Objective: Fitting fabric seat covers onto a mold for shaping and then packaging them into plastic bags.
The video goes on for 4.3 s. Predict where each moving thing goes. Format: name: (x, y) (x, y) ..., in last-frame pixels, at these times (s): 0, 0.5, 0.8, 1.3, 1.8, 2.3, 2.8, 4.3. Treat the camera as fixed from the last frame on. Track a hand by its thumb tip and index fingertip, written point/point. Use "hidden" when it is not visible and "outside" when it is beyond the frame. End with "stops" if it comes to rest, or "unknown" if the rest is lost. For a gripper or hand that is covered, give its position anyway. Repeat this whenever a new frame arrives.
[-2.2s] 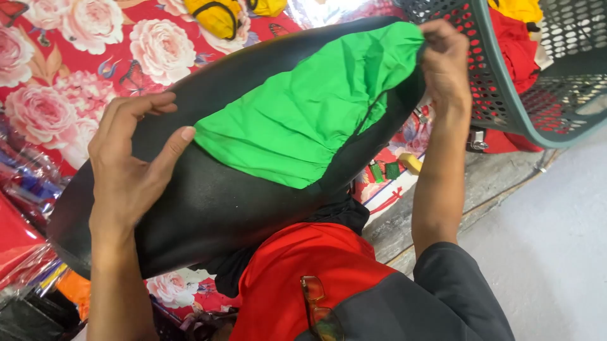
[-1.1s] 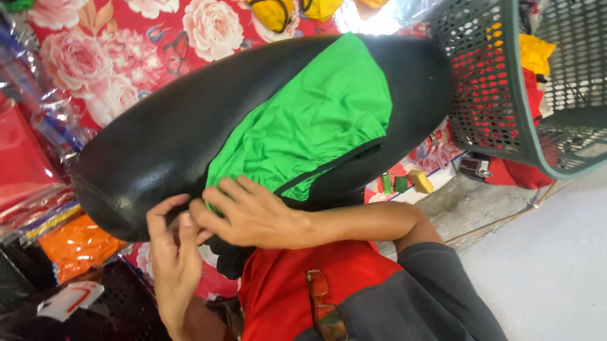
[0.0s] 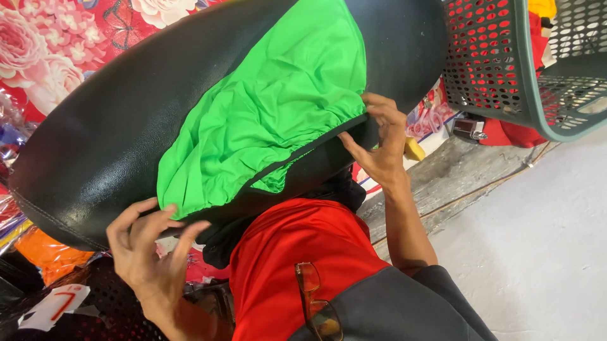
left hand: (202, 218)/(173, 209) (201, 205)/(180, 191) (198, 196)/(175, 185) (177, 206)/(166, 201) (159, 213)/(160, 197) (184, 224)/(150, 219) (193, 224)/(172, 225) (191, 209)/(175, 208)
right hand: (341, 132)/(370, 111) (346, 117)/(352, 99) (347, 108)/(350, 95) (366, 101)/(371, 101) (373, 111)/(364, 110) (383, 112)/(372, 118) (369, 102)/(363, 108) (373, 122)/(384, 142)

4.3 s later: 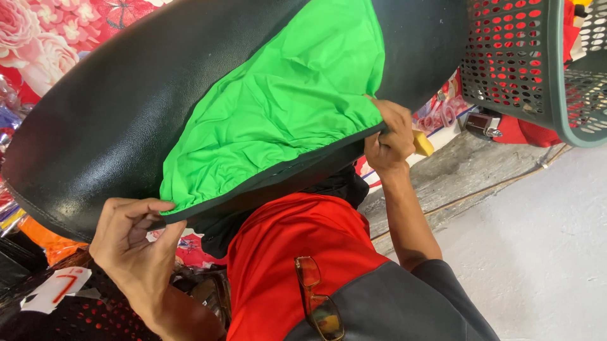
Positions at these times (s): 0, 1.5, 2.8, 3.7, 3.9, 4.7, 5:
green fabric seat cover: (285, 114) (297, 103) (301, 114) (359, 82) (340, 77) (309, 106) (304, 106)
left hand: (183, 209)/(167, 207) (200, 195)/(185, 196) (236, 233)/(204, 240) (324, 120)/(315, 74) (311, 123)/(291, 100) (303, 193)/(302, 147) (296, 224)/(302, 191)
right hand: (379, 123)/(390, 144) (366, 127)/(369, 124) (236, 233)/(229, 206) (408, 102)/(428, 82) (382, 97)/(404, 80) (331, 170)/(362, 158) (325, 168)/(334, 165)

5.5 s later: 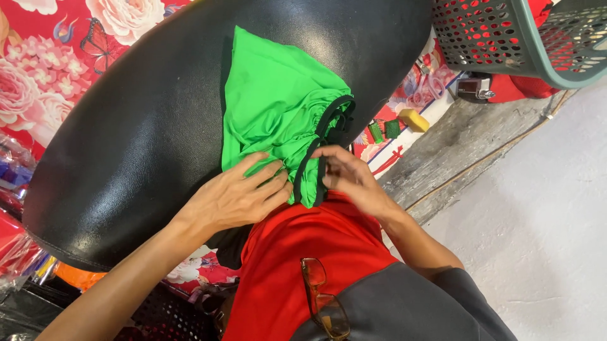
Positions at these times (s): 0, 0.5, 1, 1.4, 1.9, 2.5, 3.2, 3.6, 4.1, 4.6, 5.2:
green fabric seat cover: (282, 109) (285, 108) (288, 98) (303, 97) (301, 95) (301, 97) (302, 101) (301, 99) (294, 95) (290, 102) (273, 60)
left hand: (283, 191)/(287, 186) (280, 183)/(289, 182) (297, 145)/(313, 137) (288, 99)/(287, 59) (289, 85)/(279, 58) (283, 76)/(278, 66) (273, 69)/(274, 52) (274, 59)/(272, 42) (263, 53)/(273, 35) (307, 108)/(304, 59) (235, 125)/(252, 97)
right hand: (323, 183)/(315, 158) (309, 199)/(297, 169) (318, 170)/(333, 142) (347, 110)/(361, 105) (366, 93)/(369, 102) (363, 102)/(359, 82) (355, 106)/(354, 95) (343, 97)/(358, 79) (335, 95)/(341, 72) (336, 98)/(343, 90) (293, 139)/(284, 129)

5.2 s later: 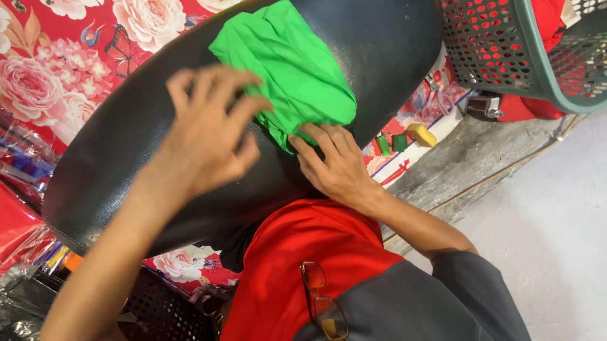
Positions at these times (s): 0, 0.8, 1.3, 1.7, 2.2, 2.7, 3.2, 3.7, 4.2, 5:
left hand: (249, 133)/(268, 109) (313, 146)/(301, 133) (301, 151)/(292, 131) (294, 143)/(284, 130) (286, 142)/(295, 140) (295, 145)/(296, 144) (302, 149)/(306, 142) (298, 160)/(288, 149) (292, 14)/(270, 27) (230, 65)/(230, 51)
right hand: (303, 149)/(296, 139) (340, 144)/(338, 133) (324, 142)/(328, 136) (329, 138)/(333, 131) (323, 135)/(327, 131) (321, 148)/(322, 138) (320, 143)/(319, 140) (319, 139)/(322, 144) (314, 144)/(332, 162) (324, 139)/(332, 161)

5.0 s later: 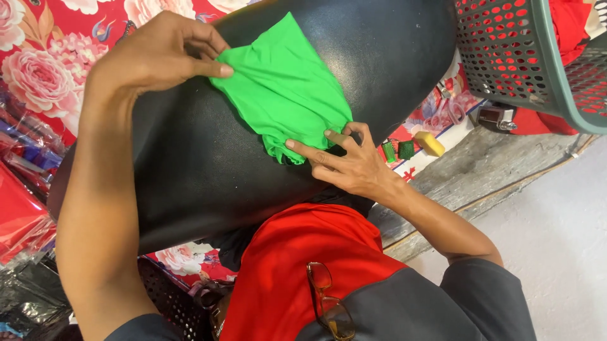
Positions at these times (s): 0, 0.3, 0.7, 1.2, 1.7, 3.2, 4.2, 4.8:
green fabric seat cover: (286, 90) (285, 86) (294, 87) (287, 75) (285, 79) (265, 81) stops
left hand: (229, 70)/(229, 57) (286, 22)/(264, 35) (307, 9)/(274, 20) (316, 164)/(316, 147) (291, 170)/(288, 164) (305, 163)/(300, 149) stops
right hand: (320, 149)/(328, 172) (320, 151)/(326, 172) (322, 149)/(326, 171) (320, 159)/(325, 170) (321, 163)/(309, 157) (260, 124)/(235, 94) (236, 114)/(203, 62) (271, 122)/(249, 81)

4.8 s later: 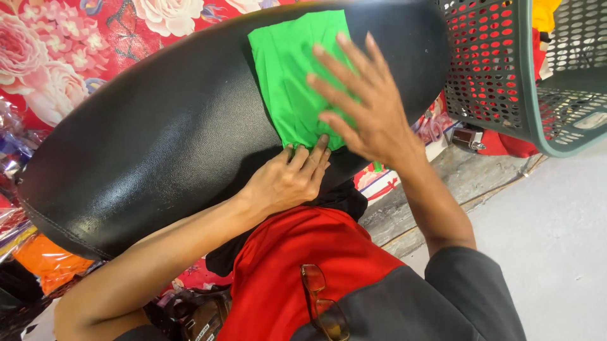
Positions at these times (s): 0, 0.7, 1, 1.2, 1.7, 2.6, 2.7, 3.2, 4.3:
green fabric seat cover: (300, 81) (307, 78) (315, 82) (316, 81) (314, 79) (314, 78) (313, 78) (315, 82) (314, 85)
clear plastic bag: hidden hidden hidden hidden hidden outside outside outside (243, 118)
left hand: (328, 163)/(326, 150) (329, 164)/(329, 151) (339, 169)/(333, 153) (343, 169)/(336, 152) (338, 163)/(333, 145) (334, 155)/(333, 147) (326, 152)/(334, 144) (318, 151)/(331, 139) (316, 189)/(326, 178)
right hand: (318, 121)/(303, 79) (315, 122)/(298, 96) outside outside outside (366, 6)/outside (362, 10)/outside outside (240, 176)/(254, 137)

